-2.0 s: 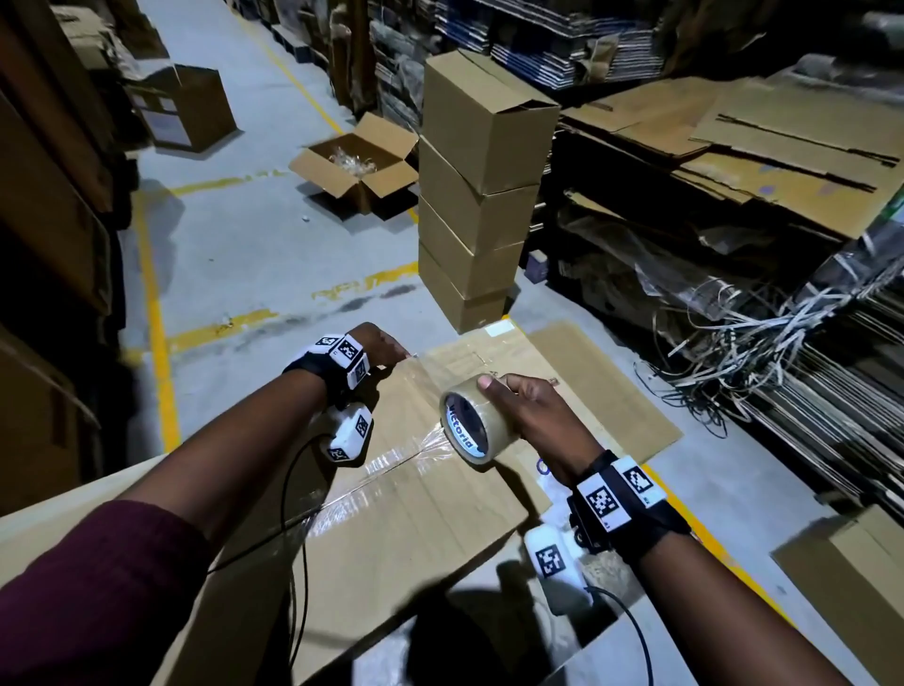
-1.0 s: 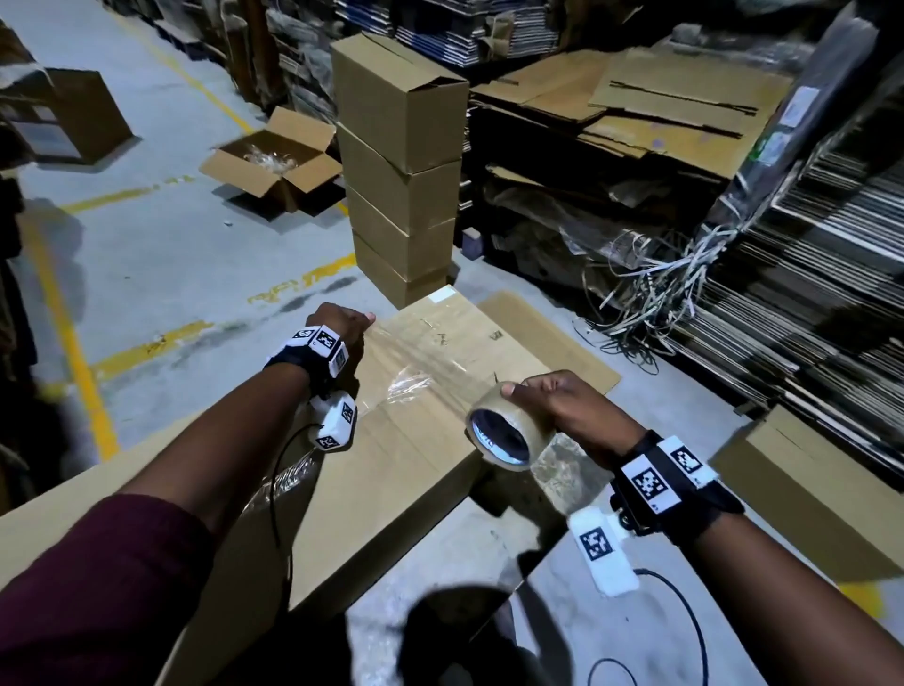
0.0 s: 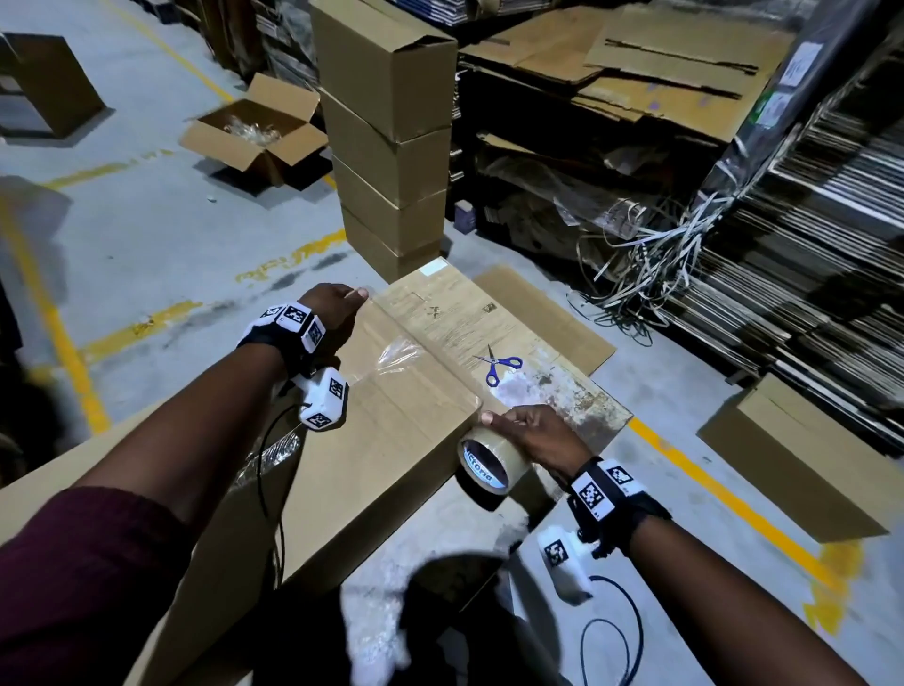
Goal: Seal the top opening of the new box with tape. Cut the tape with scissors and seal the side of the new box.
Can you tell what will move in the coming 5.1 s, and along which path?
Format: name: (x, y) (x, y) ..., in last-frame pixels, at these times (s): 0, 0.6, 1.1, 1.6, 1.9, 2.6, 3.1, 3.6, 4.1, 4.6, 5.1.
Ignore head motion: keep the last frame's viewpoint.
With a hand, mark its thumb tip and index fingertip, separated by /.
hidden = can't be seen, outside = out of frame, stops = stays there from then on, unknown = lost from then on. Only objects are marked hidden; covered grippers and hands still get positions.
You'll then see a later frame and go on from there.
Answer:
roll of clear packing tape: (492, 458) (494, 457) (496, 455) (496, 455) (496, 455) (496, 455) (495, 450) (524, 479) (530, 478) (536, 489) (535, 487)
blue-handled scissors: (496, 365) (496, 365) (497, 362) (498, 360) (499, 359) (502, 360) (467, 364) (522, 382) (528, 402) (529, 410) (519, 404)
left hand: (369, 291)/(357, 309) (365, 303)/(351, 291) (349, 305)/(362, 293) (344, 296)/(367, 300) (365, 303)/(376, 277) (478, 405)/(463, 422) (493, 419)/(464, 437) (525, 435)/(520, 440) (520, 426)/(517, 434) (526, 432)/(532, 440) (530, 436)/(532, 440)
right hand: (478, 417)/(498, 440) (442, 366)/(438, 374) (370, 306)/(391, 320) (413, 350)/(427, 341) (488, 364)/(507, 366) (509, 374)/(510, 368) (462, 379)/(456, 357) (526, 397)/(506, 391) (545, 411)/(521, 421) (553, 413)/(524, 424) (533, 405)/(533, 388)

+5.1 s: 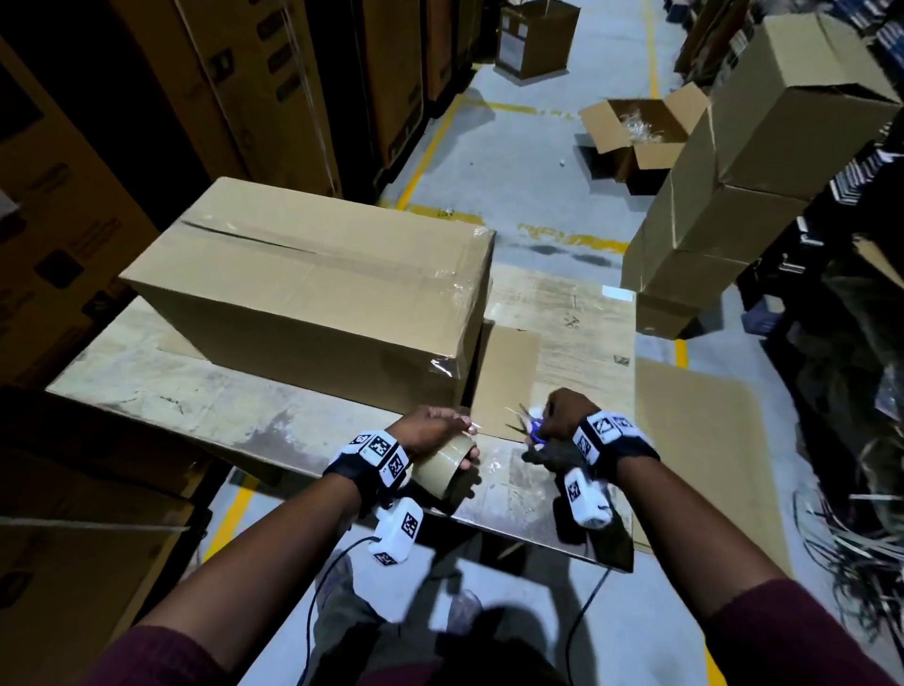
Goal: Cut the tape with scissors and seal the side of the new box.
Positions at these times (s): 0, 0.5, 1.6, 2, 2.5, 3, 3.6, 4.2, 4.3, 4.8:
long brown cardboard box: (318, 297) (318, 297) (318, 297) (318, 297) (318, 297) (318, 297) (318, 297) (310, 288) (337, 277) (364, 276)
roll of clear packing tape: (444, 464) (536, 449) (535, 476) (539, 483) (544, 481) hidden hidden (539, 470) stops
blue-handled scissors: (528, 427) (608, 418) (601, 423) stops
left hand: (474, 424)/(475, 431) (558, 413)/(562, 419) (565, 443)/(553, 456) (558, 445)/(563, 453) (566, 445)/(561, 440) (441, 318)/(441, 323) (455, 364)/(452, 318) (441, 346)/(441, 315) (405, 347)/(417, 319) (222, 272)/(235, 263)
right hand: (534, 438)/(552, 429) (591, 438)/(594, 443) (575, 417)/(571, 419) (553, 438)/(560, 441) (575, 426)/(577, 423) (460, 351)/(461, 346) (457, 378)/(459, 373) (444, 239)/(467, 225) (450, 243)/(477, 240) (372, 310)/(379, 292)

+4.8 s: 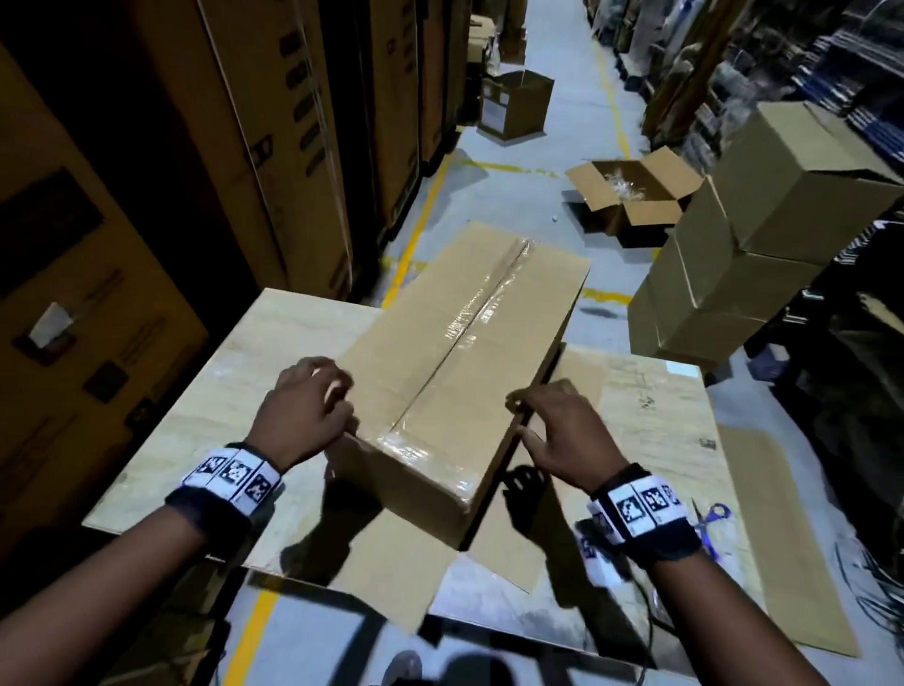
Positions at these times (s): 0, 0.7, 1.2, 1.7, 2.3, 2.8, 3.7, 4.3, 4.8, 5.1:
long brown cardboard box: (455, 375) (440, 401) (405, 390) (369, 400) (399, 384) stops
roll of clear packing tape: (680, 591) (680, 591) hidden hidden (687, 610) (737, 571) (682, 378) (608, 334) stops
left hand: (351, 403)/(348, 382) (334, 353)/(346, 294) (542, 412)/(535, 365) (561, 401)/(557, 370) (649, 533)/(638, 559) (698, 524)/(704, 538) (641, 295)/(632, 307) (578, 290)/(559, 297) (555, 297)/(551, 299) (581, 297)/(575, 302)
right hand: (512, 434)/(511, 410) (310, 462)/(336, 395) (565, 357)/(589, 333) (576, 384)/(587, 361) (673, 582)/(704, 566) (717, 586)/(724, 580) (689, 355)/(684, 390) (626, 301)/(616, 339) (625, 303)/(624, 354) (623, 298)/(621, 339)

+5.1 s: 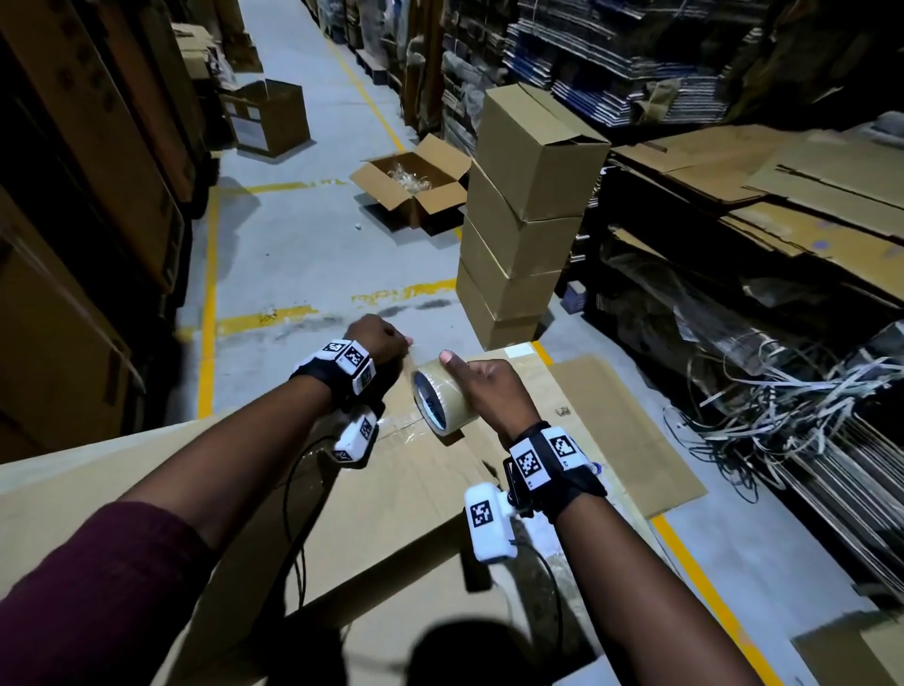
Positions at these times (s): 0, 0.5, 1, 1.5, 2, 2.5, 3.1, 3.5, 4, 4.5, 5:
roll of clear packing tape: (442, 396) (472, 442) (522, 525) (505, 552) (507, 572) (517, 566) (531, 568) (502, 553) (505, 555) stops
left hand: (404, 341)/(401, 346) (413, 345)/(408, 356) (414, 347)/(405, 362) (410, 349)/(400, 369) (429, 383)/(405, 352) (424, 363)/(409, 366) (425, 361)/(410, 363) (429, 373)/(408, 362) (423, 393)/(406, 346) (407, 376)/(400, 345) (405, 367)/(418, 359)
right hand: (441, 349)/(457, 384) (467, 406)/(485, 438) (499, 464)/(525, 496) (488, 497)/(526, 536) (500, 507)/(517, 555) (515, 512)/(535, 553) (526, 508)/(538, 547) (497, 500)/(524, 542) (463, 455)/(441, 427) (420, 381)/(438, 394) (402, 364)/(422, 398)

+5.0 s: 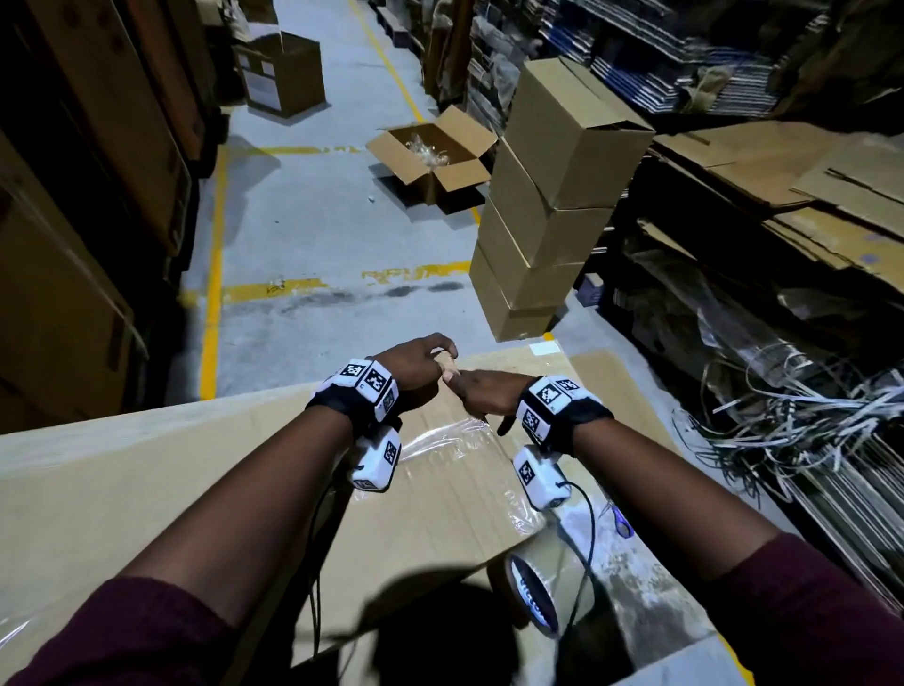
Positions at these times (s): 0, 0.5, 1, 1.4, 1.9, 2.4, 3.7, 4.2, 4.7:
roll of clear packing tape: (545, 586) (545, 586) (545, 586) (545, 586) (555, 606) (587, 638) (605, 652) (668, 612) (641, 616)
blue-handled scissors: (619, 518) (622, 507) (624, 499) (617, 506) (592, 519) (598, 536) (604, 530) (597, 521) (591, 513)
left hand: (441, 367)/(455, 360) (471, 398)/(452, 359) (493, 434)/(467, 367) (557, 554)/(539, 554) (546, 554)/(511, 563) (577, 582)/(568, 578) (581, 590)/(592, 599) (659, 584)/(658, 570) (625, 568)/(602, 569)
right hand: (441, 367)/(457, 403) (492, 491)/(502, 452) (630, 509)/(630, 503) (626, 520)/(624, 498) (605, 542)/(608, 543) (625, 555)/(579, 553) (617, 544)/(639, 534) (633, 559)/(633, 553) (627, 570)/(638, 576)

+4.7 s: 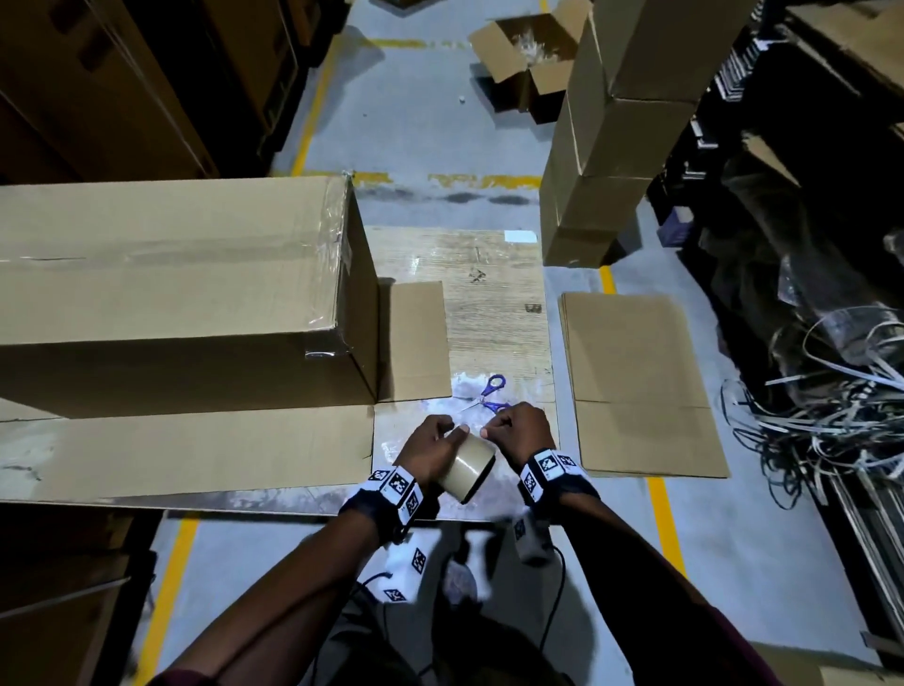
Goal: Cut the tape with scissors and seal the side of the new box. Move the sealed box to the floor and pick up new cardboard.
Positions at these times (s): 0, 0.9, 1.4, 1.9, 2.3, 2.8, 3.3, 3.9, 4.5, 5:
long brown cardboard box: (162, 300) (162, 300) (162, 300) (162, 300) (168, 311) (173, 312) (179, 234) (129, 201) (191, 225) (212, 241)
roll of clear packing tape: (466, 468) (450, 446) stops
left hand: (469, 426)/(456, 426) (384, 346)/(392, 344) (302, 299)/(312, 287) (330, 337)/(317, 280) (307, 345)/(293, 281) (272, 237)/(241, 175) (241, 324)/(252, 232) outside (224, 118)/(209, 39) (12, 239)/outside
right hand: (487, 439)/(493, 445) (409, 333)/(407, 327) (339, 333)/(336, 324) (362, 330)/(341, 330) (260, 225)/(283, 187) (297, 160)/(317, 165) (379, 297)/(366, 292) (319, 232)/(329, 234) (345, 175)/(330, 139) (196, 237)/(253, 222)

